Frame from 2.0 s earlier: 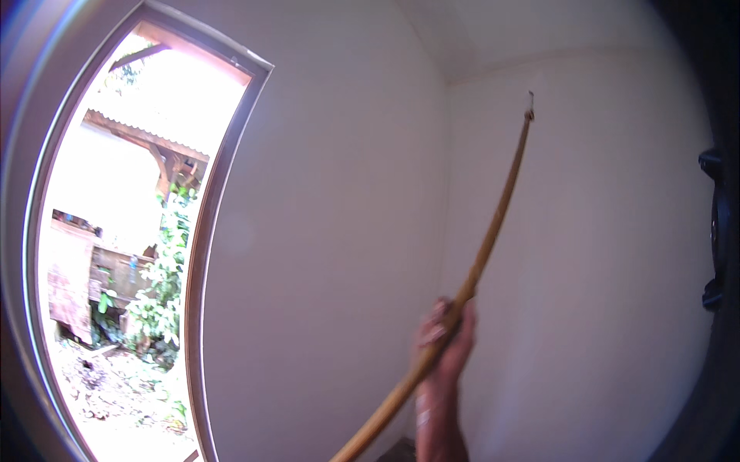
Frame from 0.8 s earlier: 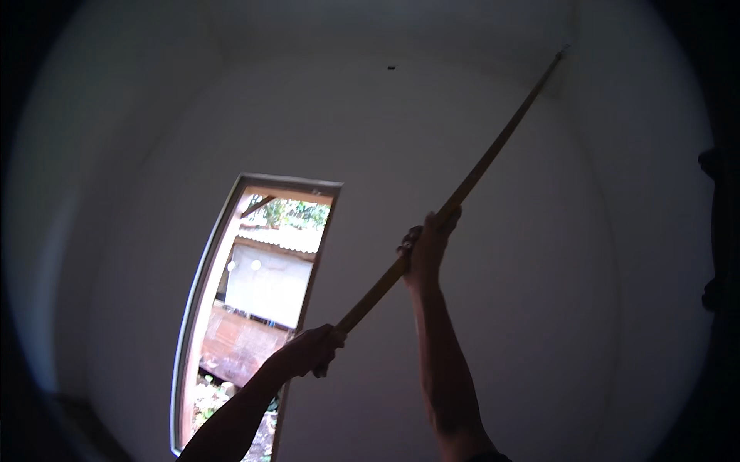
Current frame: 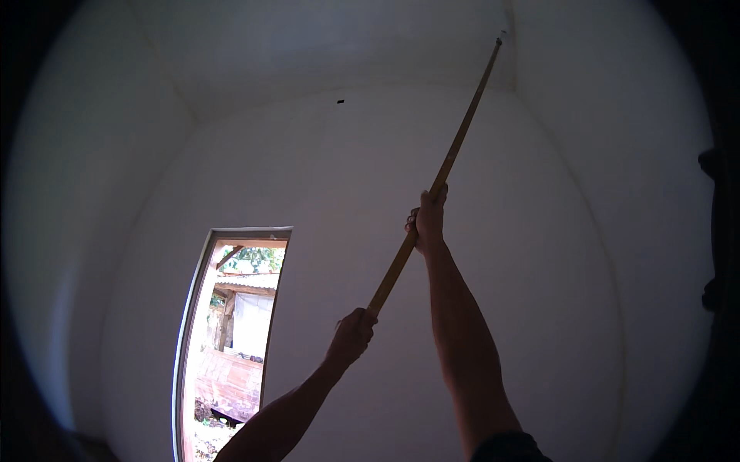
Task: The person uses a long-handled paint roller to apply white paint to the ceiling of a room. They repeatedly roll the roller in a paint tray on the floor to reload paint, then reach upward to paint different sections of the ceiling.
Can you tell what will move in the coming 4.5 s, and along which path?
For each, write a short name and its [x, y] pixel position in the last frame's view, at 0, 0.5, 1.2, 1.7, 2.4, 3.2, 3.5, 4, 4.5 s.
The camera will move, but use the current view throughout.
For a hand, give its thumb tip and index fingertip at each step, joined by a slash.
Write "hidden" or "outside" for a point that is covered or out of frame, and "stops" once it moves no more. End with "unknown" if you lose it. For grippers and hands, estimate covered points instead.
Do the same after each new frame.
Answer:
long-handled wooden paint roller: [445, 170] [438, 180] [438, 183] [439, 183] [439, 191] [431, 194] [424, 193] [407, 195] [387, 190]
left hand: [372, 311]/[374, 324] [380, 308]/[381, 323] [377, 310]/[376, 325] [379, 312]/[378, 328] [373, 310]/[371, 327] [367, 325]/[363, 344] [364, 322]/[360, 342] [343, 315]/[338, 335] [330, 315]/[326, 336]
right hand: [425, 192]/[443, 185] [423, 199]/[437, 193] [419, 203]/[432, 195] [420, 207]/[434, 199] [415, 206]/[431, 196] [399, 208]/[409, 200] [392, 206]/[400, 197] [374, 206]/[385, 197] [354, 207]/[364, 197]

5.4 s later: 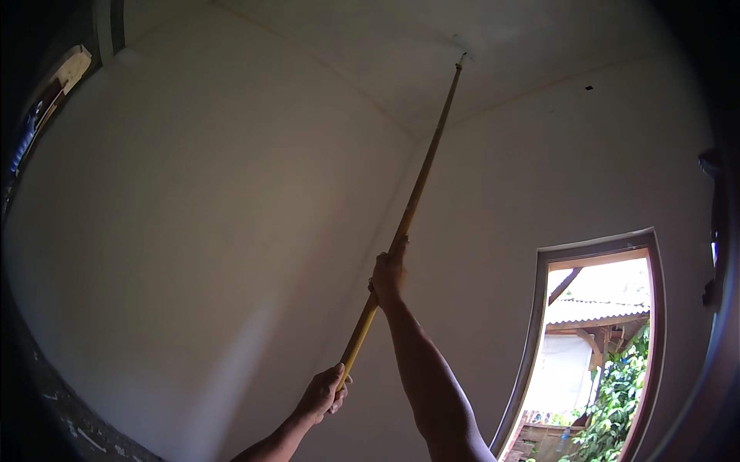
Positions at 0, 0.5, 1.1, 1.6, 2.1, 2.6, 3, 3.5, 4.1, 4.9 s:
long-handled wooden paint roller: [406, 221] [411, 229] [440, 211] [496, 152] [534, 38] outside [602, 38] hidden hidden hidden
left hand: [339, 365]/[348, 384] [338, 357]/[344, 378] [348, 351]/[356, 373] [348, 363]/[366, 389] [301, 380]/[353, 407] [316, 440]/[391, 455] [381, 416]/[437, 351] unknown
right hand: [382, 256]/[405, 237] [386, 258]/[407, 242] [411, 239]/[438, 223] [456, 187]/[495, 165] [492, 112]/[542, 91] [554, 68]/[597, 57] [562, 85]/[600, 71] unknown

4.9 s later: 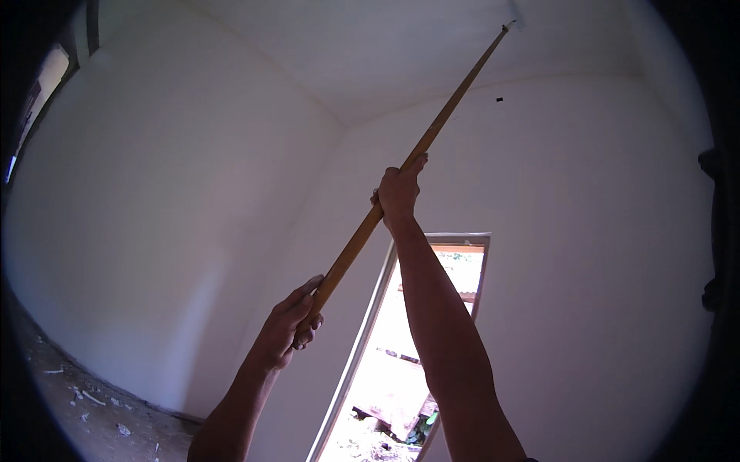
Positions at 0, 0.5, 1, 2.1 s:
long-handled wooden paint roller: [423, 146] [414, 152] [399, 159] [387, 172]
right hand: [394, 171]/[426, 158] [381, 179]/[407, 164] [366, 180]/[392, 168] [360, 191]/[381, 181]

